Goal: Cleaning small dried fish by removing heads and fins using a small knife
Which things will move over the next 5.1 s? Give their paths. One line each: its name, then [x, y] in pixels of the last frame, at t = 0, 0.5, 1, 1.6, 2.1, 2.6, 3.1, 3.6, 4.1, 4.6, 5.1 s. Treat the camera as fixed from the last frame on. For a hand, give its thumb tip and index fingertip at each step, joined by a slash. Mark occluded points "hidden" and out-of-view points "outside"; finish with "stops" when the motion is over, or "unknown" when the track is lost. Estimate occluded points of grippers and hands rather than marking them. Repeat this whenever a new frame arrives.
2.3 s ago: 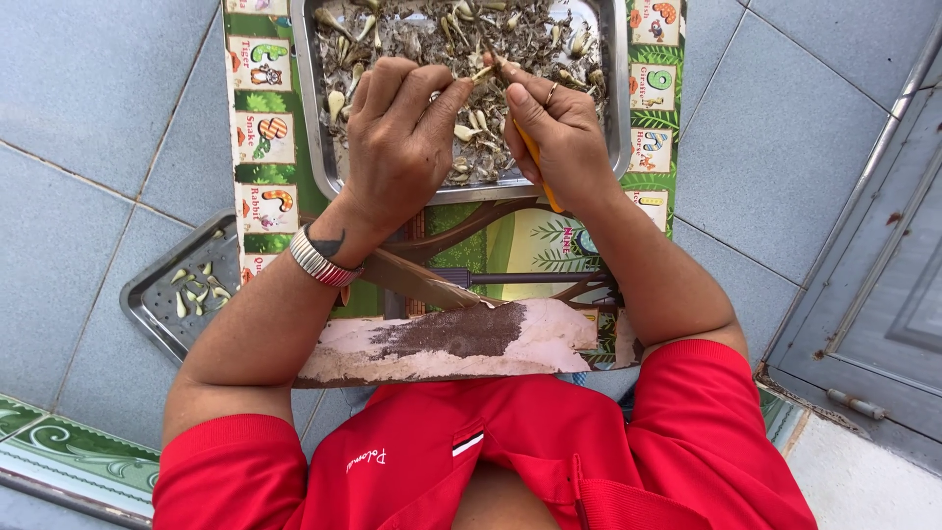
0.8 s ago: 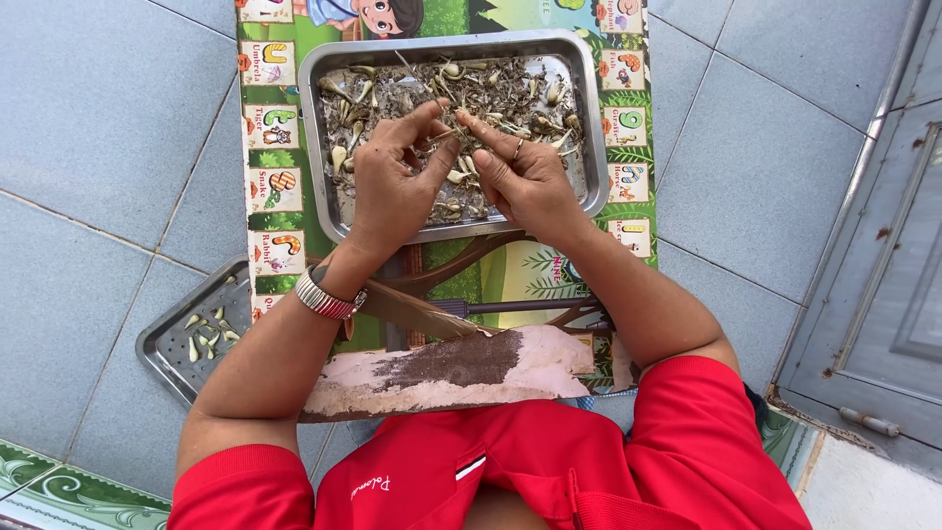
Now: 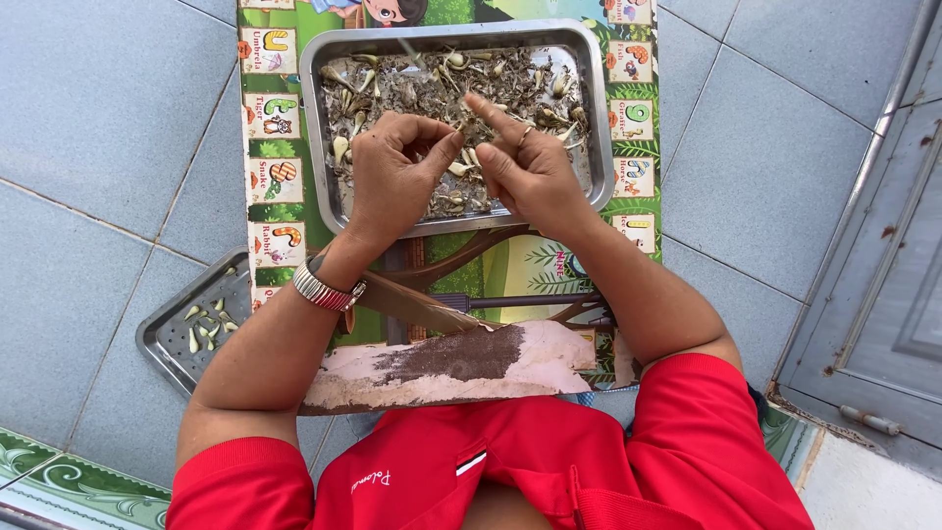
small knife with orange handle: [465, 130] [469, 133] [504, 117] [504, 124] [492, 134] [501, 125] [495, 126] [489, 132] [481, 149] [482, 152] [476, 146]
small pale dried piece with thin stalk: [459, 130] [460, 124] [463, 121] [463, 117] [464, 119] [459, 112] [459, 114] [454, 103] [463, 126] [463, 124] [465, 133]
left hand: [462, 134]/[452, 141] [460, 130]/[451, 143] [457, 130]/[455, 131] [452, 126]/[460, 134] [454, 126]/[461, 135] [448, 120]/[460, 135] [448, 121]/[462, 116] [442, 117]/[453, 133] [462, 141]/[462, 136] [454, 134]/[460, 137] [464, 137]/[461, 127]
right hand: [480, 153]/[472, 95] [482, 149]/[469, 105] [508, 121]/[485, 88] [512, 122]/[478, 98] [496, 132]/[474, 143] [513, 127]/[495, 81] [502, 129]/[488, 87] [499, 138]/[481, 98] [487, 150]/[470, 92] [484, 156]/[477, 86] [489, 152]/[467, 106]

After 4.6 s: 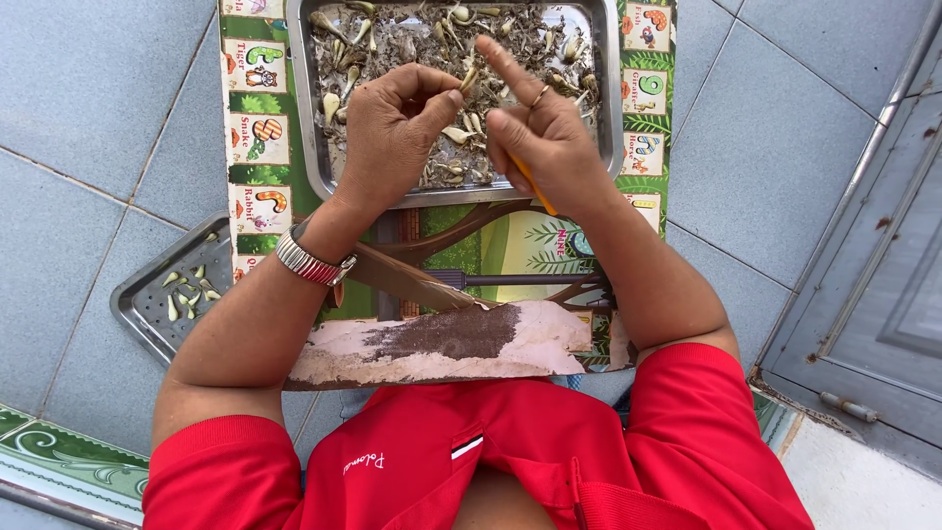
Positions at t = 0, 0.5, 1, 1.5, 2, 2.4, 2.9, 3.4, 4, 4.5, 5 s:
small knife with orange handle: [487, 115] [481, 108] [481, 110] [504, 102] [491, 102] [496, 103] [489, 101] [496, 100] [481, 108] [475, 109] [492, 105]
left hand: [458, 93]/[464, 98] [468, 97]/[465, 87] [467, 93]/[468, 58] [455, 91]/[444, 64] [460, 93]/[466, 88] [457, 98]/[461, 90] [453, 88]/[455, 90] stops
right hand: [489, 119]/[486, 40] [495, 115]/[473, 63] [495, 115]/[462, 94] [513, 94]/[496, 41] [489, 113]/[473, 62] [497, 107]/[471, 66] [495, 108]/[472, 65] [501, 101]/[472, 64] [490, 115]/[469, 68] [484, 120]/[461, 76] [498, 105]/[479, 60]

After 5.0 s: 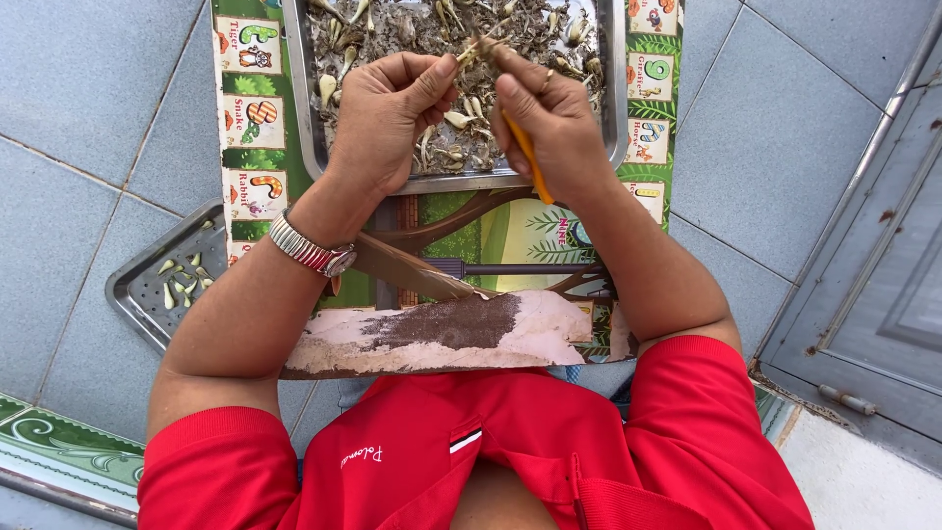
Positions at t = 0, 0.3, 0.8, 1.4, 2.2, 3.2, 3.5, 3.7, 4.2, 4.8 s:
left hand: [452, 68]/[452, 76] [454, 68]/[457, 70] [466, 80]/[454, 56] [466, 81]/[455, 64] [466, 83]/[459, 60] [466, 80]/[464, 63] stops
right hand: [501, 88]/[483, 41] [489, 98]/[472, 38] [493, 103]/[472, 53] [507, 90]/[484, 47] [495, 98]/[475, 50] [497, 90]/[492, 35] [480, 104]/[478, 35] [502, 86]/[485, 36] [509, 84]/[492, 33] [511, 82]/[484, 40]

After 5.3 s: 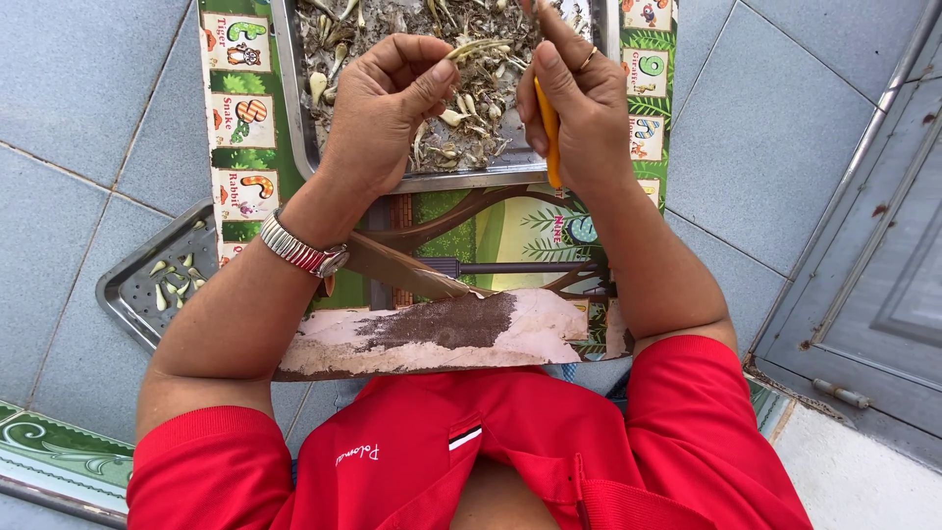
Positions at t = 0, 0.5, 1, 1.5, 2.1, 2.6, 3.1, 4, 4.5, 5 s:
small knife with orange handle: [540, 71] [482, 92] [482, 97] [487, 99] [504, 103] [491, 105] [490, 100] [493, 88] [506, 100] [483, 104]
small pale dried piece with thin stalk: [464, 50] [475, 65] [467, 65] [476, 69] [470, 56] [456, 68] [460, 79] [464, 83] stops
left hand: [450, 69]/[446, 56] [467, 86]/[463, 66] [464, 81]/[455, 72] [478, 85]/[471, 59] [463, 74]/[463, 55] [443, 89]/[441, 72] [453, 92]/[453, 77] [454, 92]/[454, 81] [459, 102]/[456, 89] [463, 102]/[460, 90]
right hand: [542, 53]/outside [488, 95]/[468, 46] [488, 97]/[485, 17] [492, 95]/[475, 52] [508, 95]/[490, 31] [495, 105]/[479, 50] [493, 110]/[479, 63] [508, 101]/[488, 44] [509, 98]/[489, 44] [492, 114]/[471, 57]

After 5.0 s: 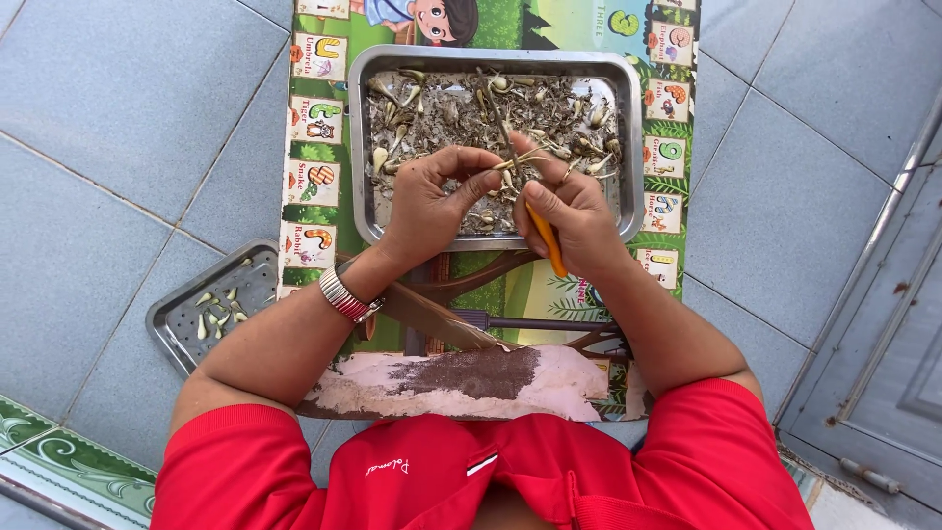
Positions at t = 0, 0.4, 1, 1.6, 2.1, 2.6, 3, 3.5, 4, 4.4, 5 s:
small knife with orange handle: [521, 177] [555, 154] [521, 183] [527, 172] [534, 168] [537, 163] [537, 166] [530, 167] [529, 175] [562, 144] [570, 139]
small pale dried piece with thin stalk: [506, 165] [506, 159] [509, 165] [508, 167] [511, 166] [512, 164] [510, 159] [500, 150] [501, 160] [501, 156] [494, 149]
left hand: [504, 174]/[502, 164] [501, 173]/[498, 162] [503, 175]/[501, 167] [505, 175]/[502, 168] [505, 175]/[501, 168] [504, 173]/[500, 165] [503, 170]/[499, 163] [498, 165]/[492, 156] [492, 173]/[483, 165] [489, 169]/[482, 165] [485, 164]/[476, 160]
right hand: [528, 185]/[513, 137] [562, 159]/[541, 116] [527, 187]/[512, 157] [536, 176]/[518, 142] [541, 173]/[524, 140] [545, 172]/[525, 141] [554, 163]/[522, 129] [544, 174]/[526, 132] [538, 175]/[522, 131] [567, 147]/[551, 113] [576, 144]/[572, 98]

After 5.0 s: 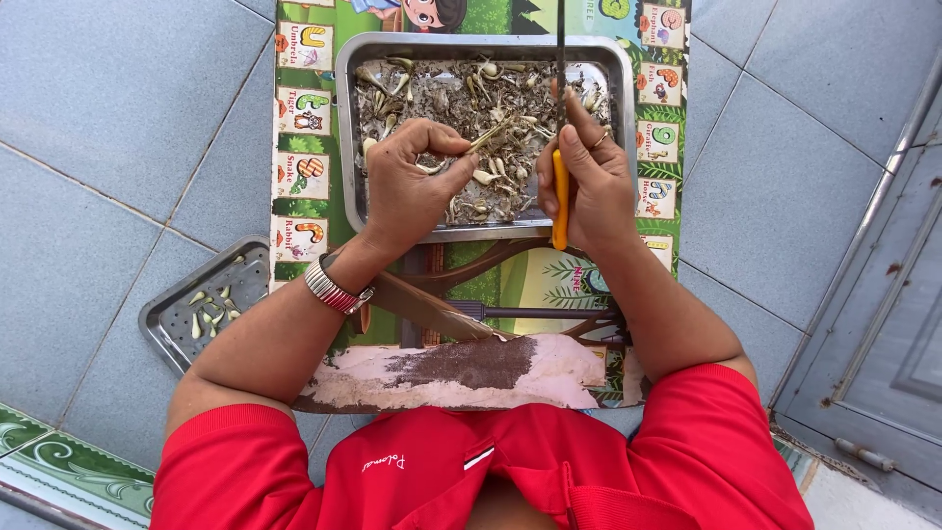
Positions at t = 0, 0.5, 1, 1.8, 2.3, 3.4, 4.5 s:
small knife with orange handle: [561, 127] [527, 151] [516, 170] [512, 167] [513, 165] [497, 187] [502, 172]
small pale dried piece with thin stalk: [484, 138] [496, 141] [500, 151] [497, 143] [490, 146] [482, 141] [496, 153]
left hand: [475, 154]/[467, 150] [481, 151]/[479, 149] [483, 150]/[490, 164] [487, 155]/[482, 151] [491, 160]/[477, 147] [465, 134]/[472, 165] [490, 157]/[494, 150]
right hand: [568, 131]/[562, 84] [535, 154]/[520, 112] [524, 171]/[504, 137] [518, 170]/[504, 115] [522, 166]/[506, 117] [502, 197]/[494, 125] [512, 176]/[487, 131]

